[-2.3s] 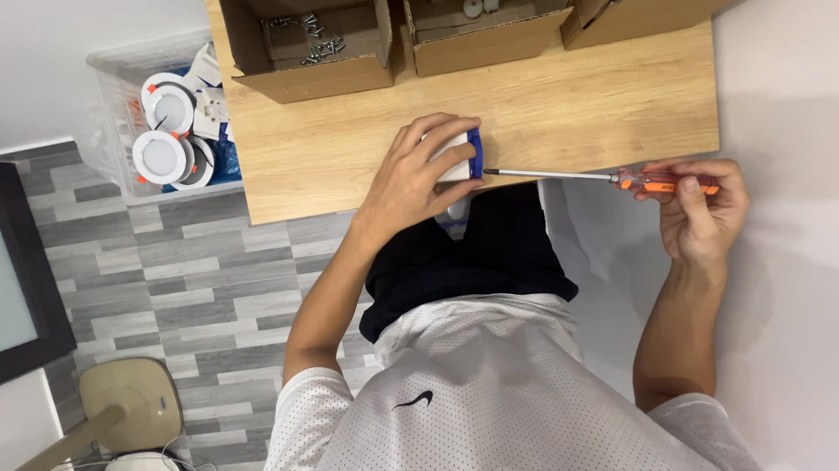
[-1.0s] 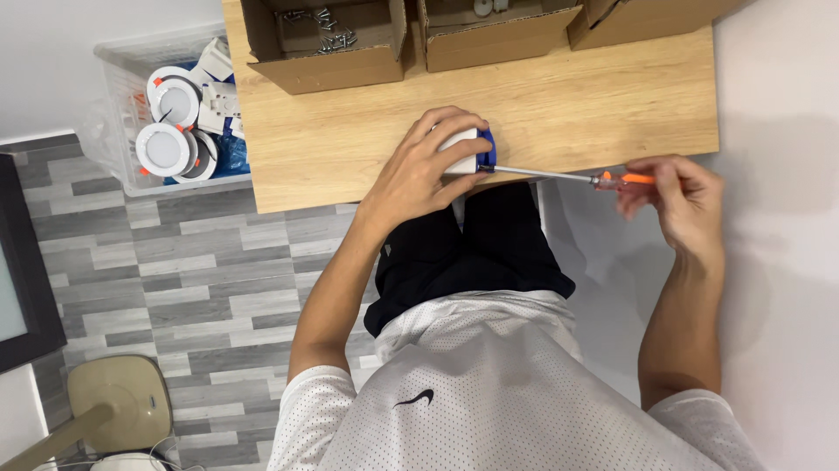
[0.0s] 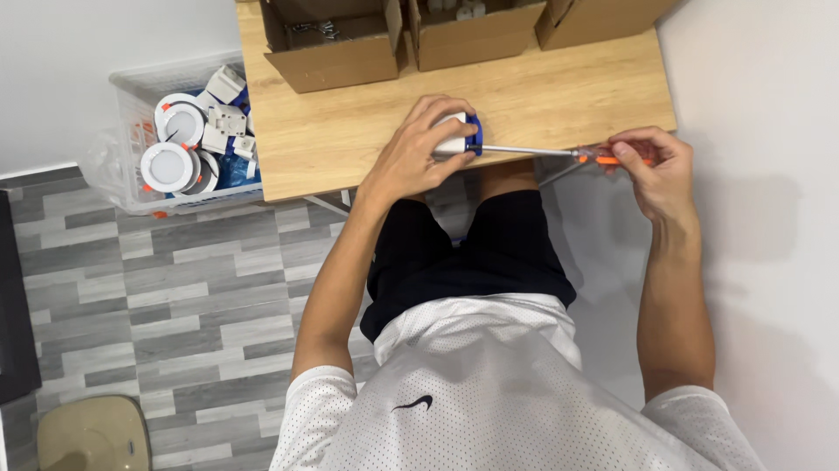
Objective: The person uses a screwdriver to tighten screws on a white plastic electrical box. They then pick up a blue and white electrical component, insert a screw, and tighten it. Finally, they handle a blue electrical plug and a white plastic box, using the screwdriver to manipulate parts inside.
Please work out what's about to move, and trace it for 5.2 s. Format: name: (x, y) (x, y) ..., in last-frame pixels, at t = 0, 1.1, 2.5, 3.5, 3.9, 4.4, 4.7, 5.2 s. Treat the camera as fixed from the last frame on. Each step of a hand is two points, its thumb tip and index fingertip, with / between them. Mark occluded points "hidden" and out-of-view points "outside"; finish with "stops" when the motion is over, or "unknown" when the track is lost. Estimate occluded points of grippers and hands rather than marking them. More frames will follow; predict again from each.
orange-handled screwdriver: (573, 153) (561, 162) (576, 182) (586, 189) (593, 180) (561, 126) (532, 97) (513, 87)
blue socket with flip lid: (473, 135) (481, 131) (471, 113) (469, 116) (465, 108) (472, 106) (475, 123) (470, 113)
white plastic electrical box: (450, 135) (458, 132) (448, 121) (447, 123) (443, 112) (447, 109) (453, 132) (450, 133)
small metal screw: hidden hidden (470, 183) (470, 152) (443, 115) (405, 64) (380, 30) hidden
left hand: (475, 156)/(474, 136) (478, 153)/(478, 133) (465, 140)/(470, 128) (473, 143)/(470, 130) (469, 132)/(464, 130) (383, 20)/(360, 24) (487, 163)/(480, 99) (489, 142)/(481, 97)
right hand: (615, 144)/(615, 144) (618, 147)/(604, 150) (606, 183)/(621, 179) (620, 191)/(633, 183) (630, 182)/(645, 174) (594, 125)/(604, 116) (567, 91)/(567, 83) (552, 82)/(551, 73)

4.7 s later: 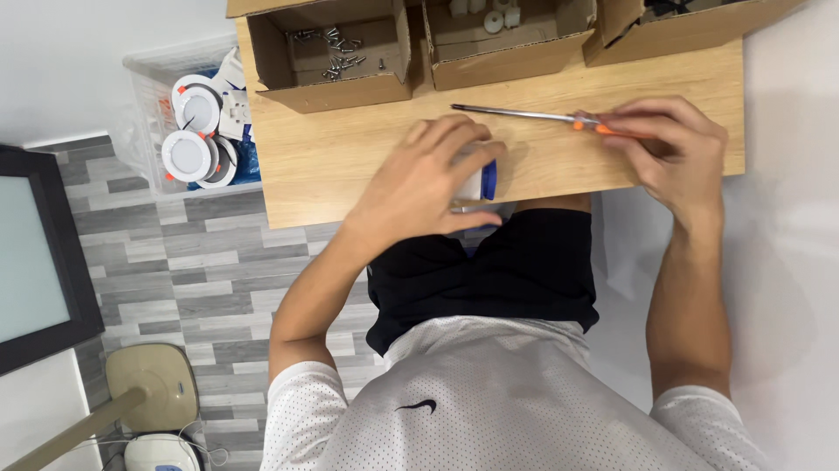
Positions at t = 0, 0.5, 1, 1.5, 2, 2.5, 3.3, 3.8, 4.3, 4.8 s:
orange-handled screwdriver: (566, 119) (546, 103) (545, 106) (557, 103) (555, 103) (555, 103) (555, 103) (563, 104) outside outside
blue socket with flip lid: (489, 177) (483, 168) (479, 156) (503, 152) (543, 144) (491, 58) hidden outside outside outside
white plastic electrical box: (464, 178) (462, 175) (457, 165) (465, 161) (471, 157) stops
black rubber gasket: hidden hidden hidden hidden (555, 141) (667, 58) hidden hidden hidden hidden
left hand: (500, 220)/(497, 145) (503, 200)/(498, 144) (498, 187)/(499, 145) (514, 204)/(512, 139) (541, 196)/(542, 126) (490, 127)/(457, 42) unknown
right hand: (607, 128)/(608, 121) (590, 113)/(590, 105) (588, 115)/(589, 106) (580, 123)/(589, 117) (567, 115)/(569, 116) (718, 57)/(708, 60) (559, 110)/(569, 98) (569, 114)/(559, 98) outside outside

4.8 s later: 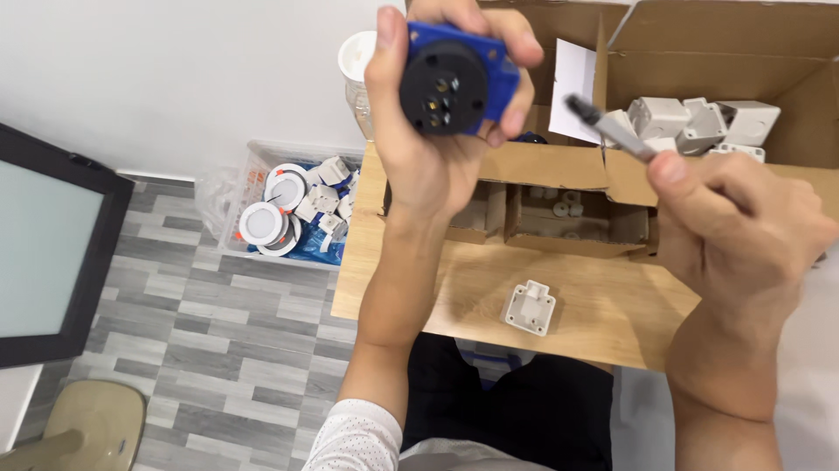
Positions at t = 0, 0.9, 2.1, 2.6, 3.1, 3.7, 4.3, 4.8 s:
orange-handled screwdriver: (662, 164) (640, 186) (603, 205) (611, 200) (576, 205) (586, 204) (586, 208) (591, 210)
blue socket with flip lid: (455, 82) (517, 140) (471, 155) (498, 161) (491, 141) (452, 136) (473, 151) (478, 152)
left hand: (386, 17)/(479, 38) (472, 85)/(532, 92) (414, 100)/(499, 121) (447, 99)/(533, 127) (448, 83)/(527, 113) (405, 73)/(489, 106) (428, 90)/(512, 124) (431, 92)/(518, 128)
right hand: (680, 158)/(658, 161) (657, 188)/(656, 218) (669, 188)/(600, 201) (641, 178)/(599, 192) (583, 211)/(565, 193) (630, 187)/(575, 191) (639, 197)/(571, 201) (645, 194)/(575, 205)

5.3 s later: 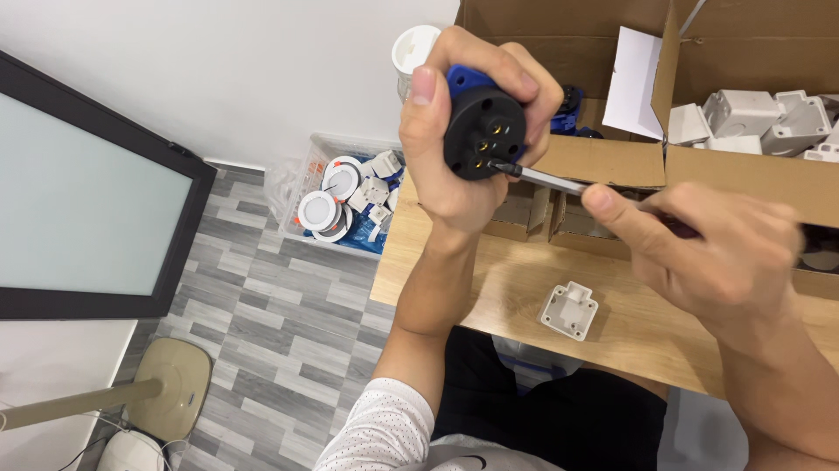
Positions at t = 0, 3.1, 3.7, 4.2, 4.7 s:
orange-handled screwdriver: (610, 200) outside outside outside (806, 228)
blue socket with flip lid: (484, 124) (584, 39) (720, 106) (737, 118) (727, 117)
left hand: (428, 74)/(518, 91) (626, 108)/outside (751, 176)/(759, 31) (758, 184)/(809, 44) (716, 132)/(778, 41)
right hand: (655, 182)/(591, 191) outside outside (820, 143)/(811, 132) (673, 193)/(813, 95)

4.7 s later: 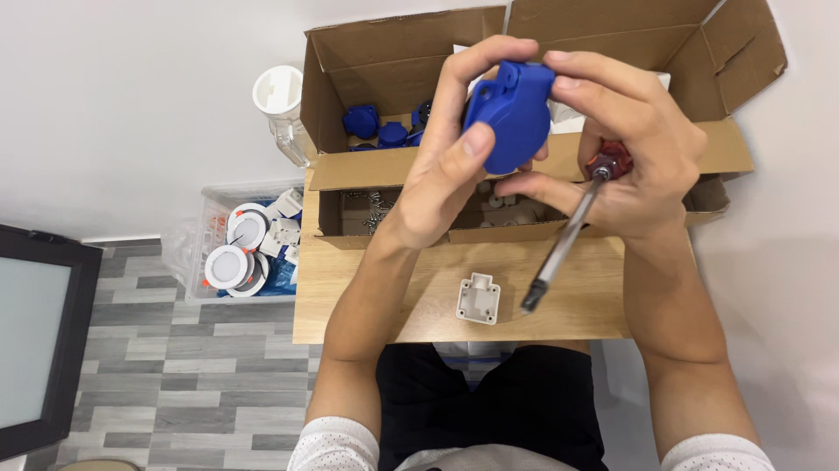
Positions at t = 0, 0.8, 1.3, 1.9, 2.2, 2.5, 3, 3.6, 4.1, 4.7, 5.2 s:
orange-handled screwdriver: (591, 191) (619, 209) (691, 159) (690, 120) (685, 134) (630, 188) (566, 211) (592, 168) (592, 166) (612, 160) (618, 119)
blue socket with flip lid: (509, 116) (524, 147) (522, 140) (517, 131) (513, 128) (501, 128) (496, 131) (458, 84) (487, 106) (523, 128) (531, 128)
left hand: (485, 133)/(524, 53) (471, 104)/(555, 88) (471, 97)/(557, 108) (468, 85)/(552, 103) (463, 79)/(547, 100) (452, 78)/(542, 90) (466, 119)/(533, 70) (485, 106)/outside (510, 143)/(463, 54) (546, 173)/(505, 105) (529, 155)/(567, 88)
right hand: (500, 183)/(562, 90) (529, 205)/(574, 118) (655, 141)/(614, 178) (647, 98)/(633, 153) (633, 108)/(612, 162) (541, 180)/(554, 111) (479, 178)/(535, 118) (532, 125)/(559, 52) (532, 154)/(537, 75) (541, 160)/(558, 79) (569, 105)/(551, 101)

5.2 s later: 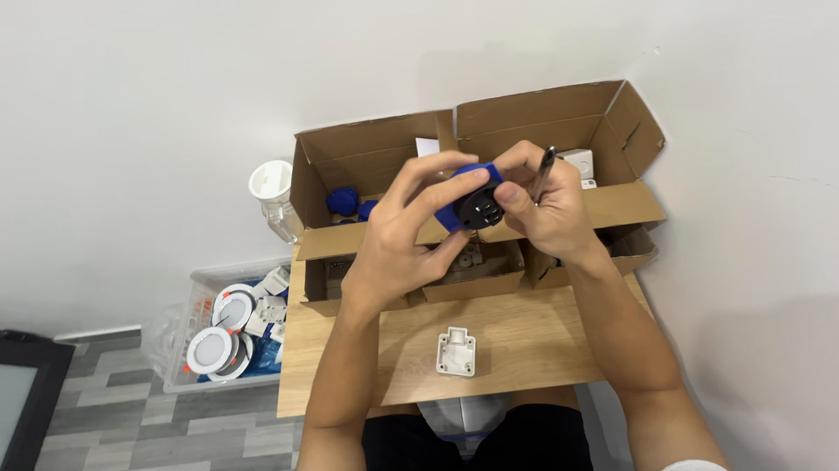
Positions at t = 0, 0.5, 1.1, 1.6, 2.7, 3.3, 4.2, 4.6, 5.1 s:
orange-handled screwdriver: (537, 187) (530, 224) (535, 213) (540, 210) (544, 224) (548, 204) (459, 308) (445, 344) (455, 303)
blue socket with flip lid: (472, 198) (437, 194) (424, 202) (457, 194) (443, 185) (446, 186) (354, 155) (363, 196) (363, 196)
white plastic electrical box: (456, 352) (456, 352) (456, 352) (456, 352) (456, 352) (456, 352) (456, 352) (453, 353) (438, 309)
left hand: (472, 217)/(483, 168) (458, 221)/(435, 149) (464, 228)/(426, 156) (469, 232)/(441, 186) (442, 199)/(436, 144) (459, 208)/(443, 155) (366, 172)/(356, 136) (367, 164)/(354, 140) (383, 162)/(374, 145)
right hand: (499, 180)/(488, 177) (476, 212)/(471, 159) (487, 192)/(477, 146) (492, 198)/(480, 147) (471, 206)/(473, 186) (488, 190)/(482, 143) (454, 335)/(442, 315) (456, 393)/(440, 342) (448, 335)/(424, 298)

